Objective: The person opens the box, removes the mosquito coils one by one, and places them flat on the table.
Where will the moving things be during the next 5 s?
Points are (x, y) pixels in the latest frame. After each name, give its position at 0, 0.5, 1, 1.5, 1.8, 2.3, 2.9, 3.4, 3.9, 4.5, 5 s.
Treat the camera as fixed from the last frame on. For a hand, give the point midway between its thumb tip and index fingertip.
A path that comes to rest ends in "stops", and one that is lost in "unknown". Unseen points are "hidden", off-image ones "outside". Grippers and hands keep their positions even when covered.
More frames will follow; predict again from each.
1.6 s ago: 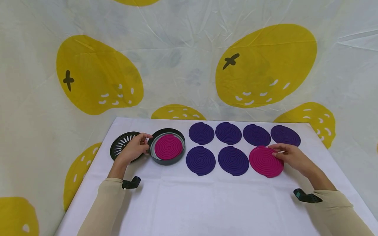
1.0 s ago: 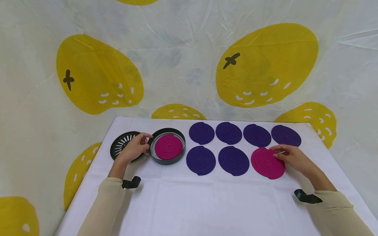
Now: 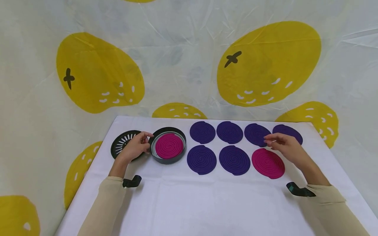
right hand: (272, 141) (261, 140) (250, 138) (238, 139) (231, 140) (220, 141) (205, 143) (193, 143) (183, 143) (176, 143) (172, 141)

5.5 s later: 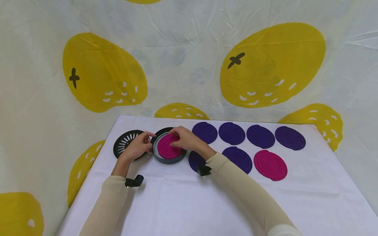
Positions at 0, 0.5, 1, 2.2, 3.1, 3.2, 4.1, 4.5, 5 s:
pink mosquito coil: (171, 146) (171, 147) (172, 145) (169, 145) (171, 143) (171, 143) (186, 140) (195, 140) (205, 140)
right hand: (173, 140) (175, 139) (177, 136) (177, 144) (179, 141) (180, 140) (196, 137) (205, 136) (215, 136)

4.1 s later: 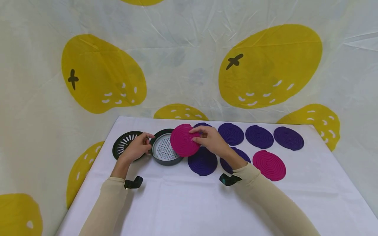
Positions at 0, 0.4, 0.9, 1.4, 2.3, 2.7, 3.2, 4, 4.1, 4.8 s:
pink mosquito coil: (185, 140) (194, 140) (204, 140) (214, 140) (230, 142) (239, 143) (251, 144) (266, 146) (268, 147) (281, 148)
right hand: (195, 137) (204, 136) (214, 137) (224, 136) (242, 138) (251, 138) (263, 140) (279, 141) (281, 142) (295, 144)

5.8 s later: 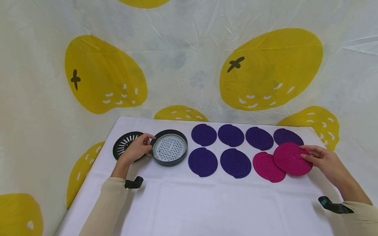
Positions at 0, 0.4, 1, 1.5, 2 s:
pink mosquito coil: (293, 159) (298, 162) (305, 166) (304, 167) (304, 169)
right hand: (305, 152) (309, 153) (317, 157) (317, 159) (315, 159)

